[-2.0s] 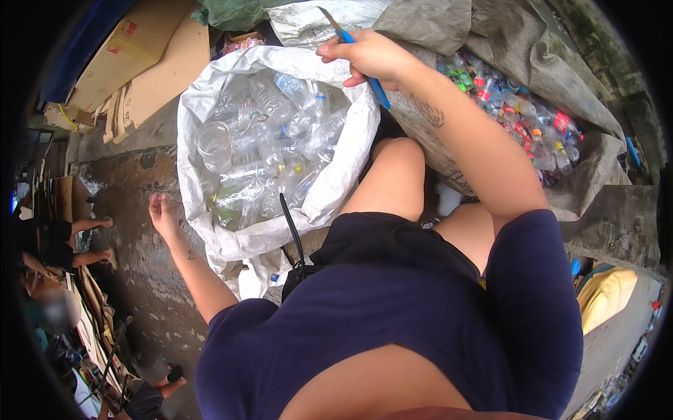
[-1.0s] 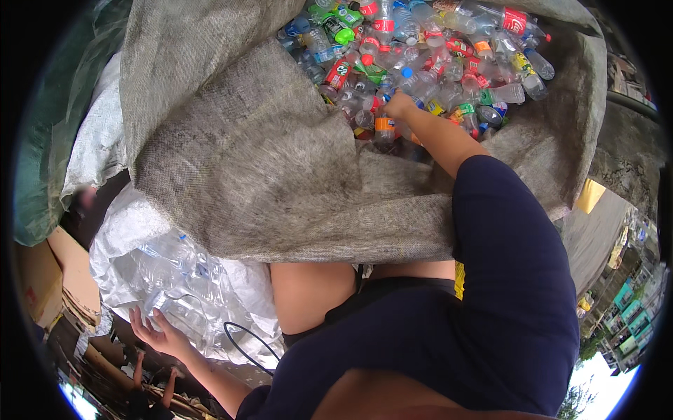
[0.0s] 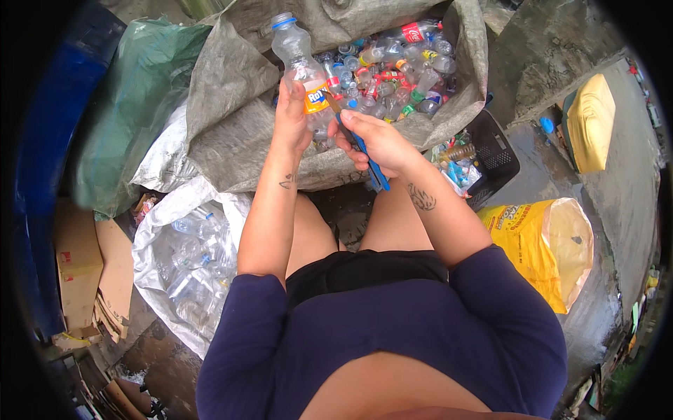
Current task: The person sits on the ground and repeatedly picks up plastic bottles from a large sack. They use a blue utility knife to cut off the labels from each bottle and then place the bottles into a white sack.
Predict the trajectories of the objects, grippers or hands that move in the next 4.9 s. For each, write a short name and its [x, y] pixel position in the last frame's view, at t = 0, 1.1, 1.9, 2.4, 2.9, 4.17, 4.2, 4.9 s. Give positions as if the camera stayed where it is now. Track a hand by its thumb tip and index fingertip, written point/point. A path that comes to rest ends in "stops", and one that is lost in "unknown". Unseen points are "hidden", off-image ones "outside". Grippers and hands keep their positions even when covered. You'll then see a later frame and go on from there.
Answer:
blue utility knife: [360, 144] [354, 111] [390, 151] [376, 138] [380, 145] [420, 175] [416, 176] [432, 125]
clear Royal bottle with blue neck ring: [306, 82] [319, 101] [314, 104] [330, 108] [326, 117] [364, 111] [363, 110] [344, 145]
orange Royal label: [314, 99] [332, 129] [336, 97] [359, 106] [344, 118] hidden hidden hidden
left hand: [289, 83]/[309, 70] [297, 105]/[326, 88] [283, 88]/[302, 88] [299, 101]/[313, 91] [284, 100]/[310, 101] [335, 86]/[341, 61] [340, 86]/[340, 58] [296, 125]/[325, 82]
right hand: [343, 113]/[332, 135] [356, 128]/[350, 97] [366, 134]/[368, 125] [355, 116]/[355, 122] [355, 138]/[354, 144] [419, 178]/[413, 139] [412, 180]/[408, 138] [425, 141]/[421, 111]

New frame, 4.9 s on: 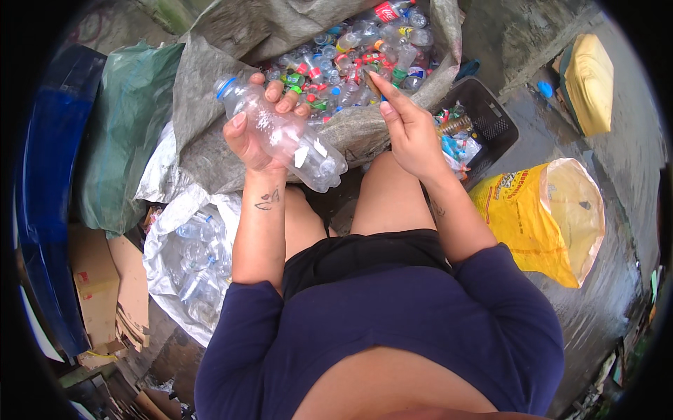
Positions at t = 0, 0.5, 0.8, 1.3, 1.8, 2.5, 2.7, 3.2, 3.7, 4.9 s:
blue utility knife: [380, 94] [334, 160] [383, 91] [401, 109] [425, 63] [360, 62] [357, 59] [359, 68] [365, 109] [309, 126]
clear Royal bottle with blue neck ring: [282, 132] [276, 125] [272, 136] [213, 135] [168, 289] hidden hidden hidden hidden hidden
clear Coca-Cola bottle: hidden hidden hidden hidden hidden [342, 59] [344, 58] [290, 73] [293, 98] [278, 112]
red Coca-Cola label: hidden hidden hidden hidden hidden [346, 62] [348, 60] [266, 72] [281, 86] [271, 105]
left hand: [234, 123]/[258, 79] [246, 117]/[260, 75] [238, 126]/[254, 83] [231, 136]/[211, 119] [160, 284]/[150, 289] [173, 242]/[156, 242] [178, 229]/[161, 229] [235, 88]/[253, 83] [251, 88]/[282, 68] [238, 116]/[245, 91]
right hand: [375, 113]/[364, 83] [345, 169]/[312, 135] [372, 103]/[368, 70] [384, 116]/[396, 115] [418, 75]/[417, 65] [353, 74]/[367, 69] [351, 70]/[365, 65] [319, 54]/[327, 59] [349, 98]/[353, 96] [315, 142]/[308, 104]

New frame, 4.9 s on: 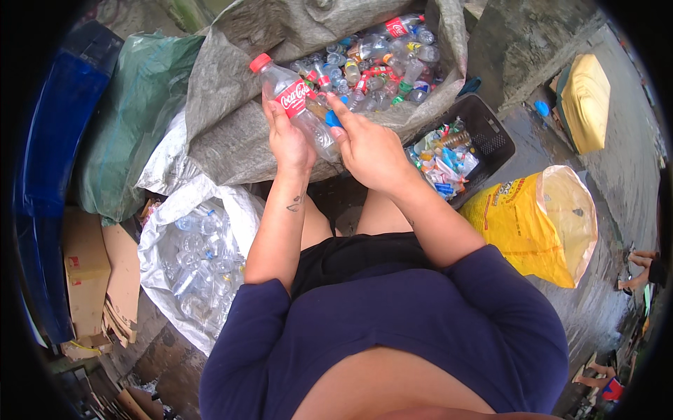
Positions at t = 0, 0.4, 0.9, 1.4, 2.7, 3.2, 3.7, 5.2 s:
blue utility knife: [333, 118] [333, 120] [338, 114] [378, 134] [460, 105] [453, 117] [446, 129] [445, 135]
clear Coca-Cola bottle: [298, 107] [296, 108] [312, 113] [327, 120] [304, 125] [348, 136] [407, 120] [405, 121]
red Coca-Cola label: [293, 99] [292, 98] [310, 105] [322, 106] [305, 111] [353, 125] [415, 112] [414, 117]
torn white-backed label piece: hidden hidden hidden hidden [455, 80] [445, 166] hidden hidden
red Coca-Cola bottle cap: [260, 63] [255, 65] [280, 66] [289, 73] [290, 59] [369, 87] [436, 74] [435, 77]
left hand: [265, 102]/[272, 81] [264, 103]/[267, 83] [285, 105]/[291, 86] [330, 117]/[323, 95] [297, 157]/[330, 123] [358, 150]/[356, 130] [406, 111]/[421, 125] [401, 117]/[417, 131]
right hand: [338, 133]/[334, 98] [338, 130]/[334, 95] [341, 124]/[336, 96] [361, 100]/[353, 91] [457, 82]/[454, 86] [445, 170]/[444, 170] [437, 117]/[428, 111] [431, 122]/[430, 116]

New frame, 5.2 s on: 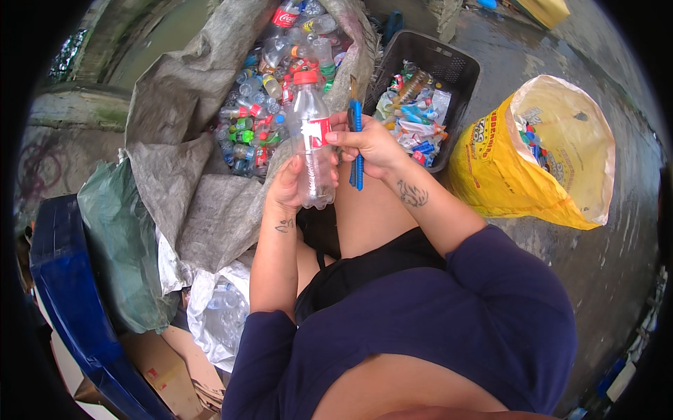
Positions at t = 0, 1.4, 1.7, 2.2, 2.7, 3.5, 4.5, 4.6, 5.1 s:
blue utility knife: [356, 136] [332, 149] [333, 147] [411, 110] [350, 92] [338, 164] [339, 210] [339, 215] [330, 189]
clear Coca-Cola bottle: [313, 141] [286, 155] [291, 146] [256, 136] [309, 128] [306, 216] [301, 244] [299, 241] [298, 231]
red Coca-Cola label: [317, 133] [285, 156] [297, 149] [392, 106] hidden hidden hidden hidden hidden
red Coca-Cola bottle cap: [305, 78] [270, 97] [277, 91] [236, 90] [325, 95] [331, 175] [317, 221] [313, 217] [314, 198]
left hand: [291, 159]/[328, 147] [252, 171]/[305, 136] [272, 163]/[300, 136] [272, 158]/[269, 138] [305, 163]/[284, 132] [307, 249]/[321, 213] [308, 269]/[325, 232] [310, 265]/[320, 228] [304, 257]/[301, 222]
right hand: [328, 136]/[329, 125] [298, 157]/[300, 137] [299, 146]/[305, 140] [394, 106]/[398, 105] [324, 101]/[342, 112] [332, 194]/[328, 170] [330, 215]/[303, 219] [328, 214]/[300, 218] [322, 208]/[306, 190]

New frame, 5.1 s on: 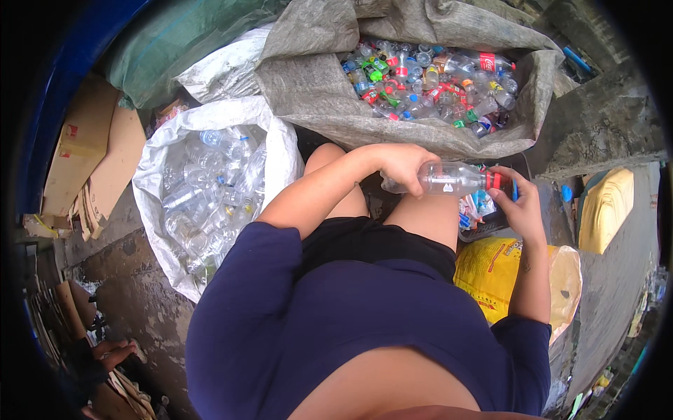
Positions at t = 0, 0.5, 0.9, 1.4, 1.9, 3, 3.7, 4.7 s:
blue utility knife: [513, 189] [576, 290] [564, 159] [440, 99] [443, 107] [468, 96] [480, 109] [484, 115]
clear Coca-Cola bottle: [442, 178] [211, 157] hidden hidden hidden hidden hidden hidden
clear C2 tea bottle: hidden hidden hidden [435, 98] [433, 81] [438, 73] [446, 75] [459, 97]
red C2 apple tea label: hidden hidden hidden [435, 98] [433, 78] [434, 82] [443, 83] [455, 106]
red C2 bottle cap: hidden hidden hidden hidden [434, 66] [452, 31] [458, 26] [478, 51]
left hand: [415, 195]/[434, 175] [202, 144]/[186, 140] [193, 163]/[170, 156] [220, 144]/[207, 130] [284, 81]/[271, 67] [435, 74]/[428, 53] [441, 65]/[446, 63] [455, 85]/[460, 84]
right hand: [492, 189]/[494, 172] [566, 293]/[575, 287] [555, 165]/[559, 159] [429, 100]/[441, 108] [435, 86]/[437, 92] [471, 102]/[458, 107] [458, 118]/[464, 105] [460, 134]/[479, 102]

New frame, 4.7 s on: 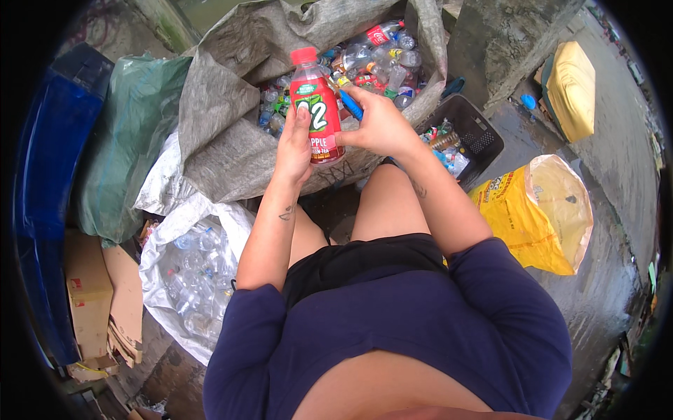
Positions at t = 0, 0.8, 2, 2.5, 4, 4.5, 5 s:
blue utility knife: [350, 104] [353, 119] [446, 100] [481, 167] [410, 149] [552, 160] [432, 75]
clear C2 tea bottle: [314, 107] [308, 117] [340, 131] [331, 136] [340, 183] [177, 234] [184, 243]
red C2 apple tea label: [317, 118] [308, 119] [396, 103] [457, 174] hidden hidden hidden
red C2 bottle cap: [303, 56] [281, 78] [319, 100] [316, 97] [383, 156] [545, 163] hidden
left hand: [296, 105]/[314, 93] [330, 130]/[310, 106] [330, 144]/[343, 118] [341, 142]/[334, 126] [342, 208]/[359, 175] [188, 246]/[171, 234] [196, 240]/[172, 236]
right hand: [336, 137]/[340, 95] [339, 122]/[349, 122] [420, 94]/[419, 100] [475, 160]/[473, 169] [396, 163]/[382, 147] [542, 167]/[554, 154] [425, 89]/[433, 70]

